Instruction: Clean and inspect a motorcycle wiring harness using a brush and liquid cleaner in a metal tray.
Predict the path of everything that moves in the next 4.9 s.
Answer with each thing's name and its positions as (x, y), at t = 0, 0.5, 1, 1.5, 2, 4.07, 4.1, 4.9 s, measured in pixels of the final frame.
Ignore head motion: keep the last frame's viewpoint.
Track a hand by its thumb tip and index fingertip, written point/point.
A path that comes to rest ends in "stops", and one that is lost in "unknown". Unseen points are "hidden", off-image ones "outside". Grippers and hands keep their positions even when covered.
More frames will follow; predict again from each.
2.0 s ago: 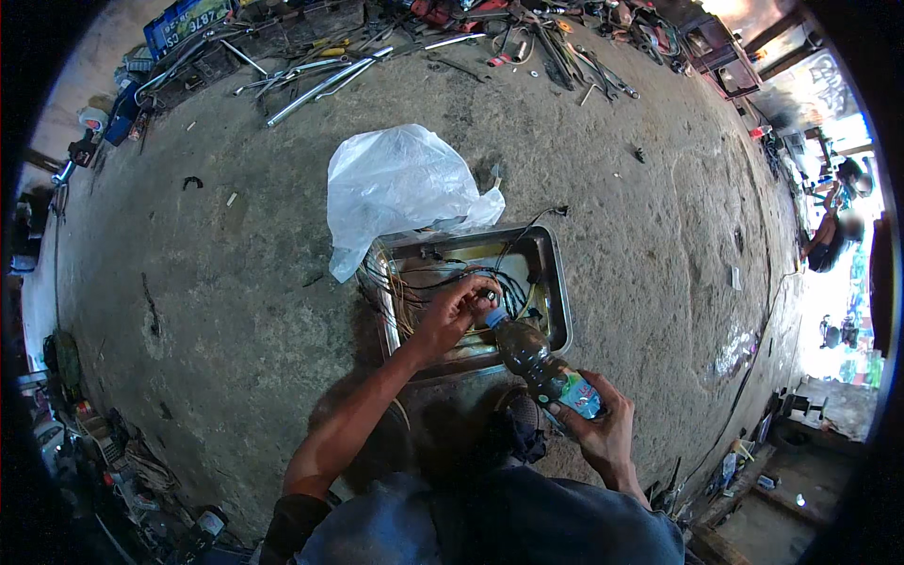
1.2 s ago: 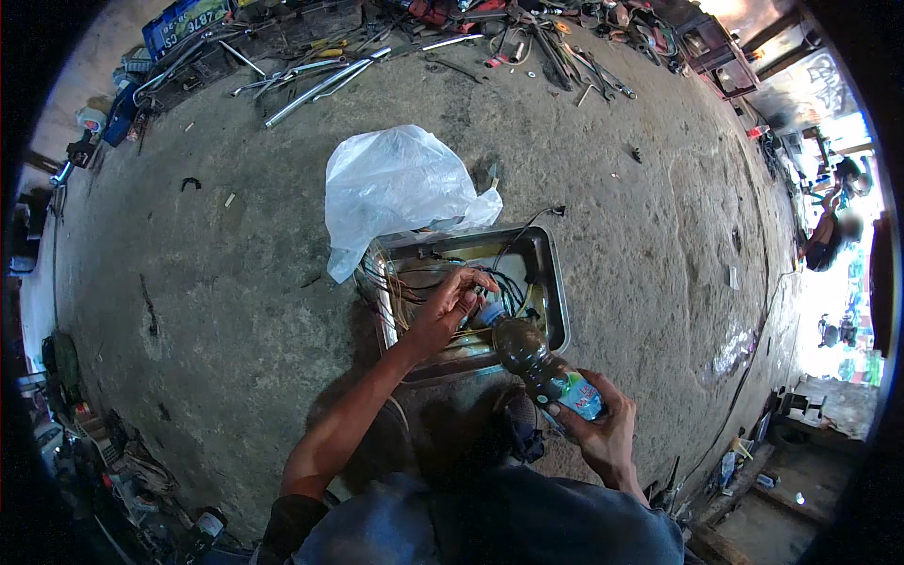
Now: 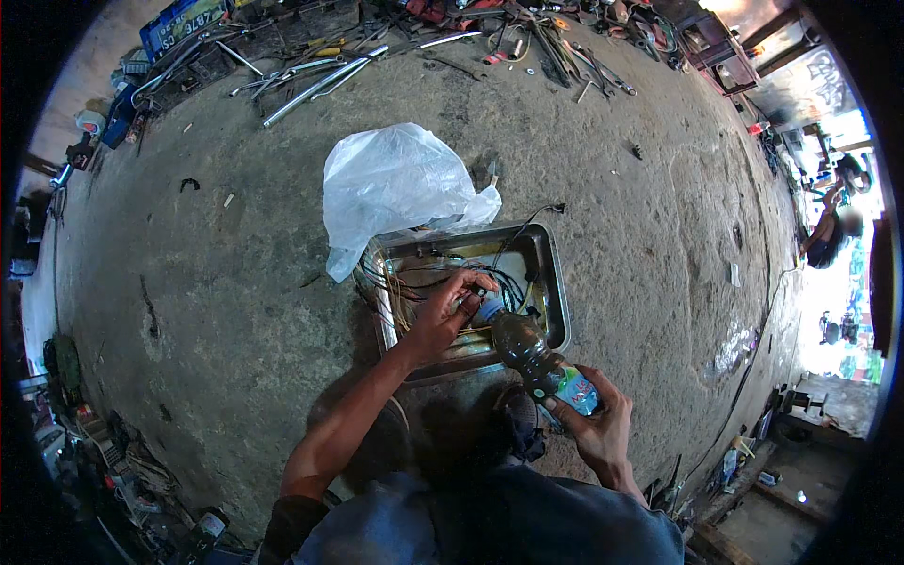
plastic bottle with blue cap: (537, 364) (537, 365) (541, 365) (542, 367) (542, 366) (520, 376) (521, 376) (531, 367)
left hand: (483, 300)/(489, 289) (482, 301)/(489, 290) (492, 311)/(486, 276) (494, 312)/(488, 270) (489, 302)/(485, 274) (455, 297)/(449, 291) (456, 294)/(451, 288) (453, 301)/(460, 285)
right hand: (550, 404)/(568, 373) (548, 404)/(566, 373) (555, 405)/(572, 375) (555, 408)/(574, 376) (554, 406)/(572, 376) (539, 411)/(553, 384) (538, 410)/(554, 383) (548, 406)/(563, 376)

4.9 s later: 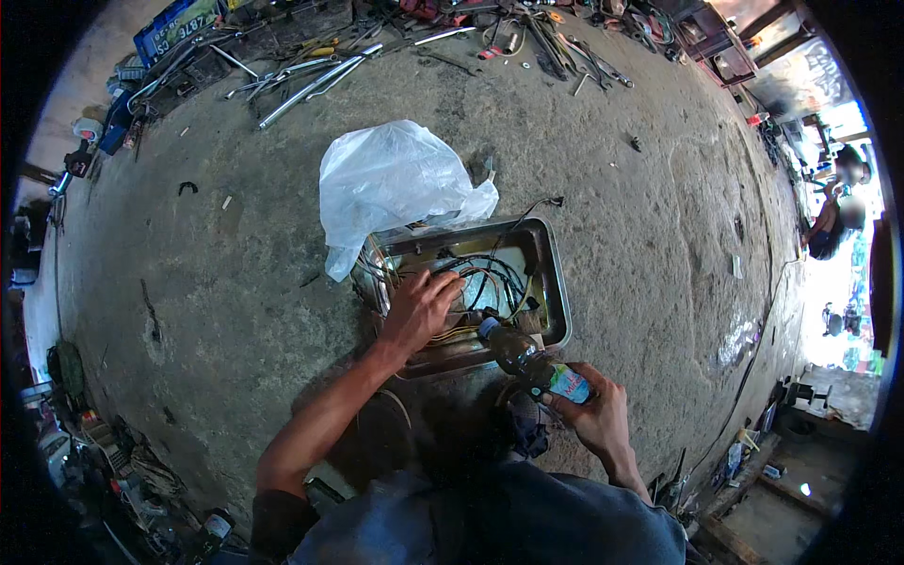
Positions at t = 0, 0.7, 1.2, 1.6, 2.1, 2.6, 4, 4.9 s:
plastic bottle with blue cap: (531, 363) (642, 369) (638, 297) stops
blue-handled paintbrush: (534, 339) (534, 339) (534, 339) (534, 339) (536, 352) (532, 350) (544, 311) (546, 272)
left hand: (453, 298)/(459, 281) (461, 287)/(468, 280) (451, 260)/(453, 251) (480, 282)/(488, 271) (489, 308)/(504, 295) (505, 341)/(506, 322) (491, 314)/(489, 289) (522, 273)/(513, 256)
right hand: (550, 402)/(564, 371) (603, 414)/(607, 359) (604, 302)/(624, 290) (606, 307)/(624, 294) (541, 392)/(538, 363) (532, 368)/(521, 352) (524, 306)/(523, 292) (539, 272)/(544, 252)

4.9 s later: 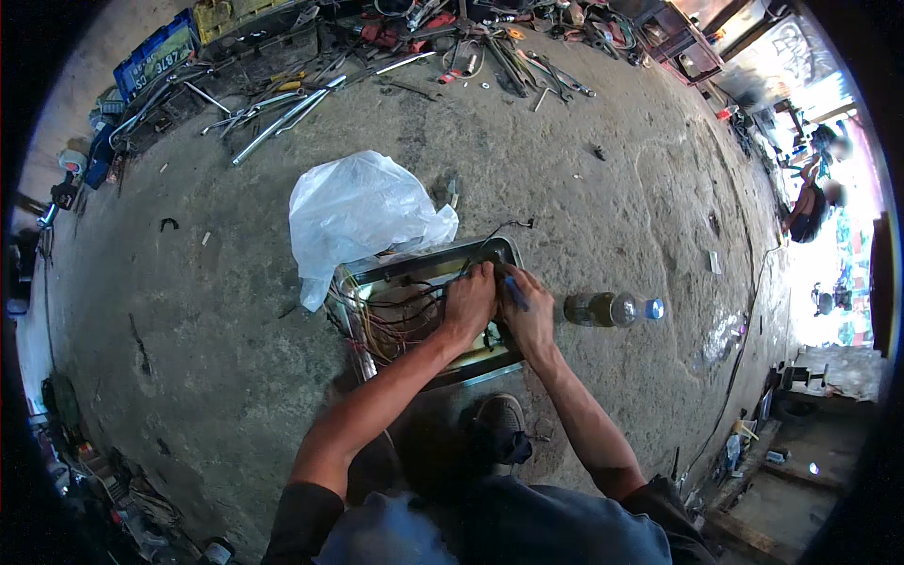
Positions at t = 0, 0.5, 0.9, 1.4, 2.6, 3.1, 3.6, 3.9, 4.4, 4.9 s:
blue-handled paintbrush: (513, 288) (493, 298) (534, 329) (493, 351) (518, 336) (509, 363) (504, 377) (513, 370) (512, 365) (516, 372)
motorcycle wiring harness: (421, 305) (417, 307) (408, 310) stops
left hand: (493, 291)/(483, 274) (447, 306)/(464, 296) (436, 312)/(458, 306) (432, 326)/(445, 337) (465, 341)/(464, 310) (466, 341)/(458, 319) (460, 343)/(456, 322) stops
right hand: (509, 288)/(512, 268) (498, 299)/(494, 276) (491, 319)/(504, 302) (450, 340)/(465, 325) (476, 336)/(493, 309) (486, 344)/(475, 334) (488, 361)/(468, 342) stops

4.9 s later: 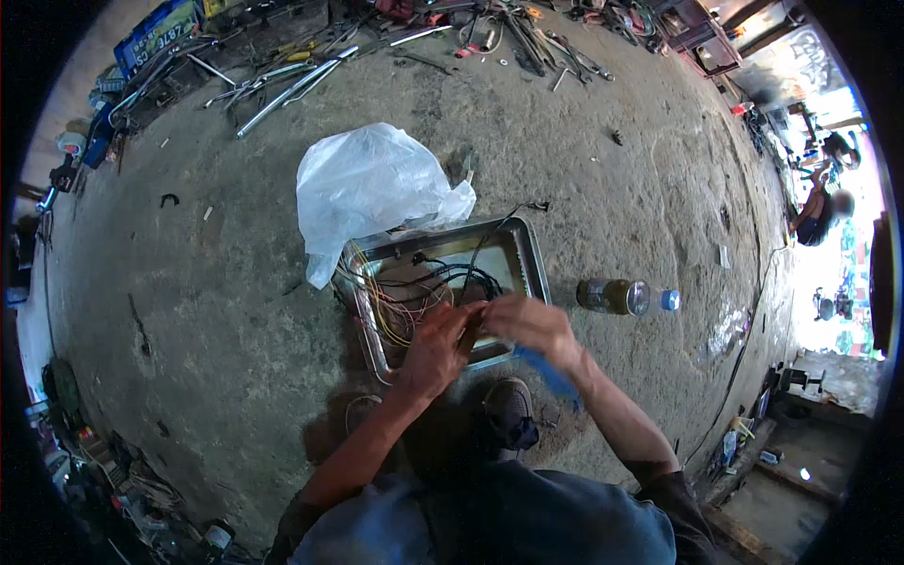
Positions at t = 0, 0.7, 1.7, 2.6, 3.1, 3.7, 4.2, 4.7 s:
blue-handled paintbrush: (531, 357) (503, 262) (528, 321) (519, 352) (524, 335) (547, 299) (517, 275) (469, 367)
left hand: (474, 327)/(477, 304) (439, 286)/(459, 288) (439, 289)/(457, 279) (459, 307)/(477, 304) (466, 316)/(483, 317) (431, 279)/(465, 286) (407, 248)/(435, 274) (407, 251)/(460, 256)
right hand: (502, 337)/(485, 319) (506, 256)/(503, 231) (504, 301)/(499, 289) (502, 340)/(491, 315) (509, 322)/(497, 299) (527, 288)/(528, 273) (511, 280)/(509, 258) (457, 368)/(433, 323)

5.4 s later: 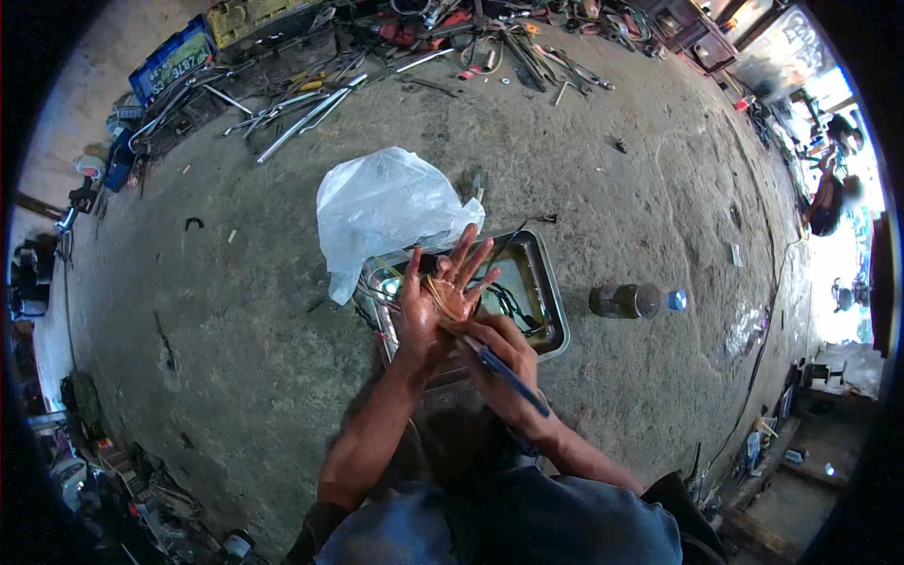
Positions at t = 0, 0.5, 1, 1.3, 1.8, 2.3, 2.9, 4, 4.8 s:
blue-handled paintbrush: (487, 356) (531, 354) (508, 340) (492, 327) (518, 319) (527, 313) (536, 285) (551, 283) (550, 286)
left hand: (415, 252)/(446, 274) (403, 250)/(420, 280) (362, 262)/(377, 288) (370, 253)/(389, 283) (357, 272)/(381, 292) (311, 282)/(338, 299) (475, 354)/(462, 339) (473, 336)/(463, 323) (519, 329)/(521, 313)
right hand: (468, 344)/(463, 324) (507, 347)/(508, 331) (477, 343)/(478, 327) (455, 338)/(448, 323) (483, 316)/(474, 313) (504, 306)/(503, 298) (533, 290)/(531, 276) (538, 283)/(539, 273) (540, 288)/(544, 271)

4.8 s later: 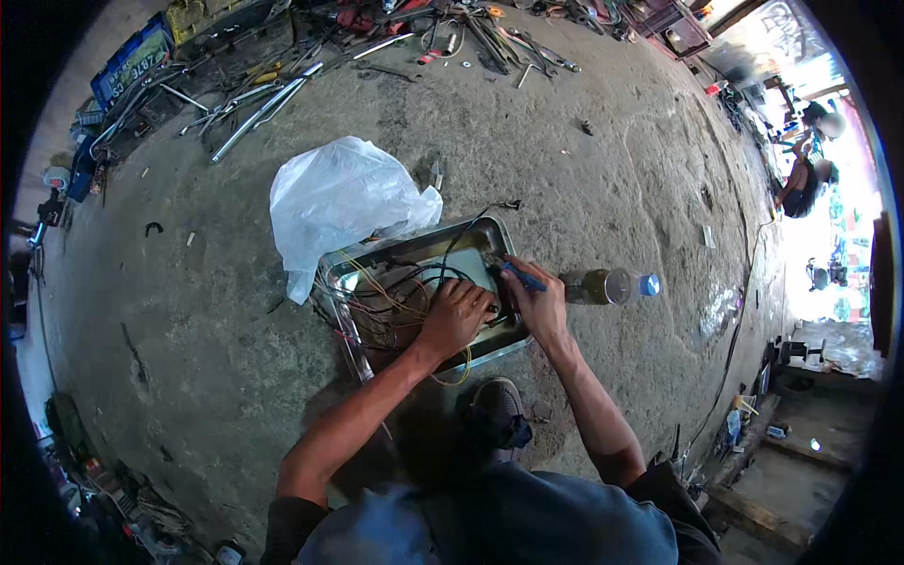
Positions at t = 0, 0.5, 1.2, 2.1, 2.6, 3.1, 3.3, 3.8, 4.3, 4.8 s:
blue-handled paintbrush: (516, 273) (496, 298) (505, 293) (504, 303) (503, 302) (502, 302) (510, 297) (499, 288) (501, 282) (502, 273)
motorcycle wiring harness: (410, 295) (394, 296) (394, 295) (390, 294) (390, 293) (389, 293) (390, 296) (390, 295) (389, 296) (397, 301)
left hand: (487, 319)/(487, 302) (464, 304)/(454, 290) (462, 307)/(454, 292) (457, 305)/(454, 298) (452, 308)/(454, 296) (447, 304)/(449, 293) (450, 303)/(448, 296) (446, 303)/(451, 288) (459, 304)/(457, 283) (478, 333)/(475, 315)
right hand: (506, 275)/(509, 258) (490, 306)/(490, 290) (490, 294)/(490, 286) (486, 300)/(487, 292) (490, 299)/(490, 292) (491, 296)/(492, 288) (495, 290)/(497, 281) (487, 286)/(486, 273) (501, 282)/(503, 262) (506, 279)/(506, 265)

